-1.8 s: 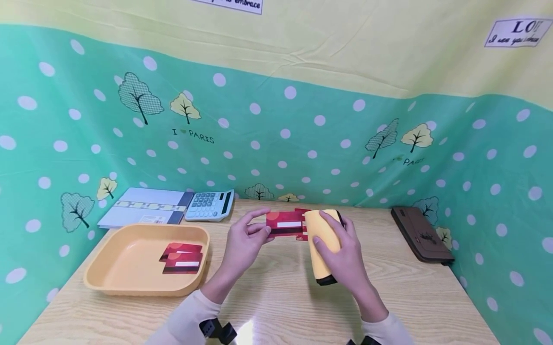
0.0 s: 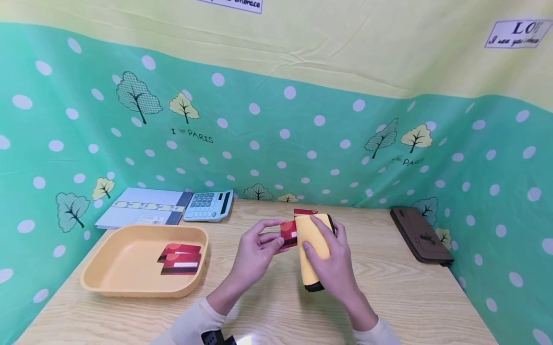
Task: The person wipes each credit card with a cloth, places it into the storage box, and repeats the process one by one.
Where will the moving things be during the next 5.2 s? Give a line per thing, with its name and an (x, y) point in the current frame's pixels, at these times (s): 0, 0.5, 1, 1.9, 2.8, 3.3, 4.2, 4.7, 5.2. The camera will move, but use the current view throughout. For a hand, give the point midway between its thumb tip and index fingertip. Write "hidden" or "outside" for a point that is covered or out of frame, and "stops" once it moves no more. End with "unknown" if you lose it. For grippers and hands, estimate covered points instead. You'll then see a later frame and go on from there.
yellow cleaning cloth: (313, 250) (331, 242) (340, 238) (341, 236) (342, 236) (344, 235) (351, 232) (357, 230) (365, 228)
red credit card: (289, 234) (290, 228) (254, 223) (188, 230) (182, 242) (183, 242) (186, 248) stops
left hand: (281, 233) (271, 224) (233, 219) (166, 225) (162, 236) (163, 237) (213, 226) (276, 217) (293, 223)
right hand: (304, 233) (323, 224) (334, 219) (335, 217) (336, 217) (338, 217) (345, 214) (351, 212) (360, 210)

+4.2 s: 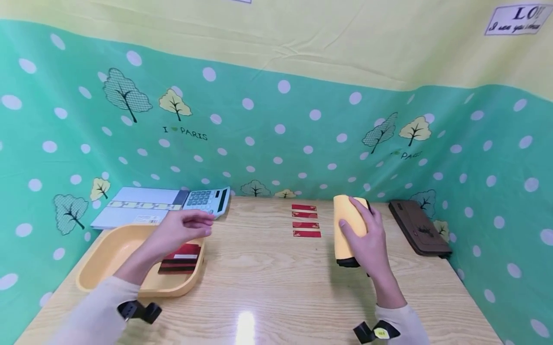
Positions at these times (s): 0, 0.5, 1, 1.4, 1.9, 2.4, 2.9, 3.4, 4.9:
yellow cleaning cloth: (349, 229) (355, 227) (363, 225) (372, 223) (374, 222) (373, 222) (371, 223) (372, 224) (315, 231)
red credit card: (306, 230) (306, 230) (306, 230) (306, 230) (308, 230) (307, 232) (306, 233) (302, 224) (280, 214)
left hand: (208, 226) (273, 215) (290, 220) (295, 228) (296, 231) (296, 234) (293, 234) (287, 224) (262, 212)
right hand: (343, 211) (349, 209) (358, 206) (368, 204) (372, 203) (371, 204) (369, 204) (368, 205) (306, 212)

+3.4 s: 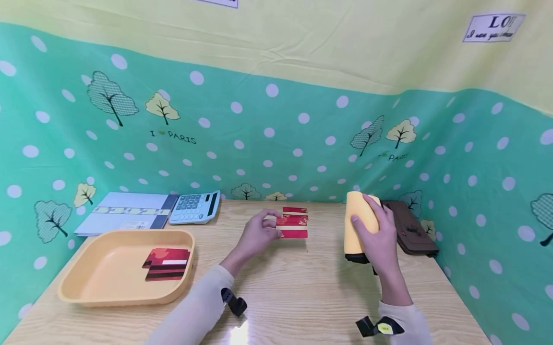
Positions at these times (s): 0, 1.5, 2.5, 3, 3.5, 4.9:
yellow cleaning cloth: (360, 225) (304, 233) (287, 243) (285, 244) (301, 235) (320, 229)
red credit card: (292, 226) (269, 217) (266, 224) (264, 226) (271, 224) (270, 222)
left hand: (278, 227) (252, 215) (262, 222) (262, 223) (259, 222) (253, 222)
right hand: (357, 207) (295, 214) (276, 227) (274, 227) (291, 217) (312, 211)

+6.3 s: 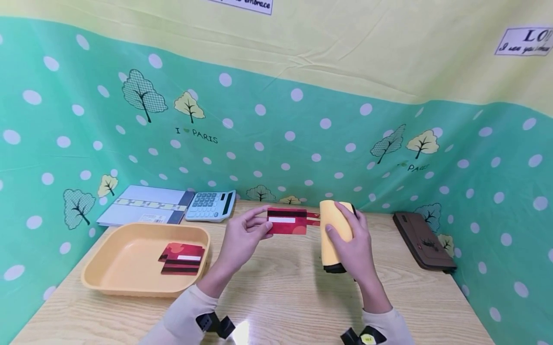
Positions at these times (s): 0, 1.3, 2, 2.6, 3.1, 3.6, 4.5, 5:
yellow cleaning cloth: (336, 235) (315, 243) (301, 251) (308, 247) (326, 238) (332, 237) (338, 235) (340, 234)
red credit card: (287, 221) (289, 224) (282, 233) (286, 231) (294, 225) (290, 220) (198, 221) (180, 239)
left hand: (267, 217) (275, 222) (280, 227) (281, 228) (276, 224) (268, 216) (174, 215) (157, 232)
right hand: (329, 216) (305, 225) (290, 234) (297, 229) (319, 219) (325, 218) (332, 215) (333, 215)

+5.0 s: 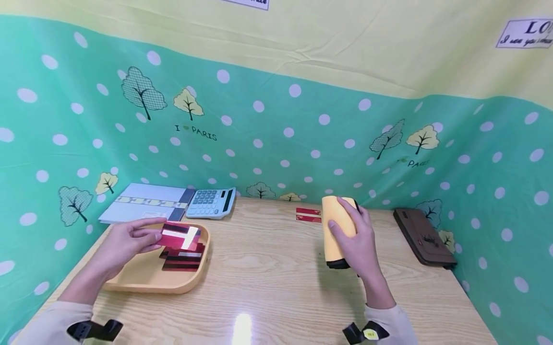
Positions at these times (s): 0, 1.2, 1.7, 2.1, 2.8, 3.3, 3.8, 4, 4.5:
yellow cleaning cloth: (339, 230) (344, 229) (345, 228) (352, 228) (370, 230) stops
red credit card: (180, 236) (182, 245) (183, 247) (180, 251) stops
left hand: (157, 229) (161, 237) (164, 236) (183, 220) (276, 211) (298, 213) stops
right hand: (332, 211) (338, 210) (339, 210) (347, 209) (366, 212) stops

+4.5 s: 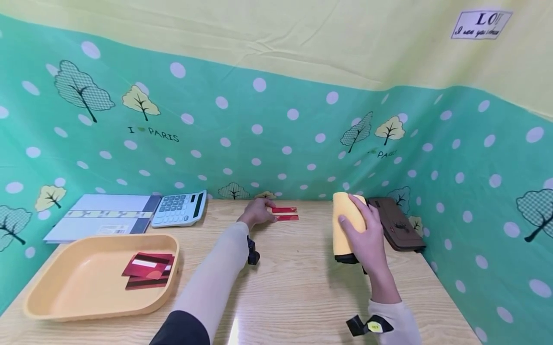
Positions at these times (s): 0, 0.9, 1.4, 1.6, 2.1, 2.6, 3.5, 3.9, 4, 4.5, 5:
yellow cleaning cloth: (348, 225) (349, 226) (337, 225) (327, 224) (300, 229) (297, 232) (288, 237) (281, 241) (280, 243) (290, 237) (305, 229)
red credit card: (285, 214) (280, 208) (270, 199) (260, 203) (254, 211) (259, 217) (262, 222) (257, 224) (257, 225) (263, 223) (265, 220)
left hand: (274, 214) (266, 209) (255, 199) (245, 202) (239, 209) (244, 213) (256, 218) (258, 220) (257, 221) (255, 218) (248, 215)
right hand: (343, 207) (344, 207) (332, 206) (321, 204) (291, 209) (289, 212) (277, 219) (268, 224) (267, 226) (279, 217) (297, 210)

